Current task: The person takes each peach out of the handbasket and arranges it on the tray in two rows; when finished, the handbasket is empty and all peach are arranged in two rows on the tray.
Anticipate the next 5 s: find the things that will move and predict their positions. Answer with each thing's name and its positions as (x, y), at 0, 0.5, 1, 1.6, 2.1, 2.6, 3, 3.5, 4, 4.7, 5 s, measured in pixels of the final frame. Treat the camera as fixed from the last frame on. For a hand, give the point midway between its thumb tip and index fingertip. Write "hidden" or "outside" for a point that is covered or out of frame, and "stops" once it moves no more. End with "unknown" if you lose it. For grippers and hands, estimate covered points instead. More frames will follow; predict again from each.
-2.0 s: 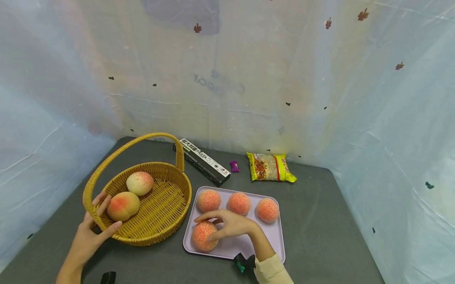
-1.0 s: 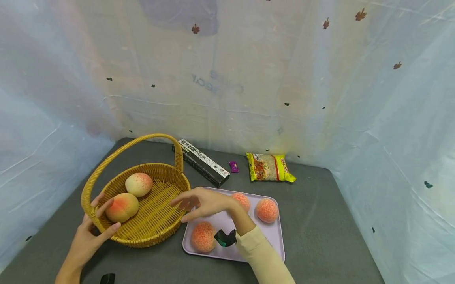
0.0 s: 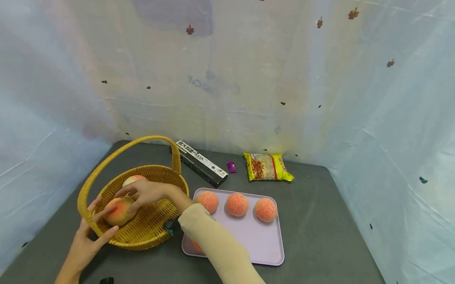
yellow peach with orange-red blush: (119, 211) (121, 212) (125, 221) (133, 228) (133, 227) (140, 216) (164, 210) (209, 208) (230, 221) (239, 238) (240, 239)
right hand: (116, 206) (115, 210) (115, 218) (120, 228) (120, 226) (127, 216) (154, 208) (200, 207) (225, 220) (234, 235) (234, 237)

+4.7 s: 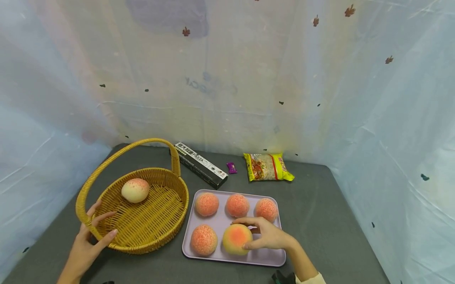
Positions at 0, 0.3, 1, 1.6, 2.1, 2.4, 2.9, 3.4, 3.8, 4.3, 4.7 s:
right hand: (234, 236) (234, 238) (235, 234) (235, 233) (231, 224) (225, 221) (211, 215) (175, 196) (144, 193) (128, 190) (126, 192)

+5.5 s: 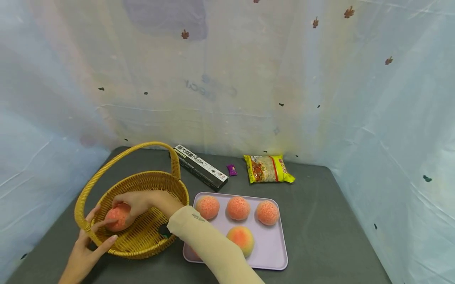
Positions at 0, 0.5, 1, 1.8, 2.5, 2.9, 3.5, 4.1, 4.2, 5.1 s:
cream peach with pink speckles: (119, 217) (118, 224) (145, 221) (147, 217) (143, 211) (142, 210) (148, 206) (157, 204) (158, 204) (176, 200)
right hand: (113, 218) (109, 232) (132, 229) (133, 221) (129, 216) (129, 213) (136, 207) (146, 204) (147, 204) (166, 201)

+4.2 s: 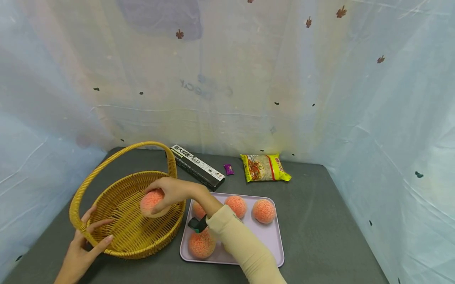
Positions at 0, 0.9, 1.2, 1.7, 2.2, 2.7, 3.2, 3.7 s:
cream peach with pink speckles: (155, 204) (173, 200) (186, 200) (207, 202) (228, 208) (252, 215) (268, 227) (267, 236)
right hand: (144, 204) (163, 201) (175, 201) (197, 202) (219, 208) (244, 215) (259, 227) (259, 239)

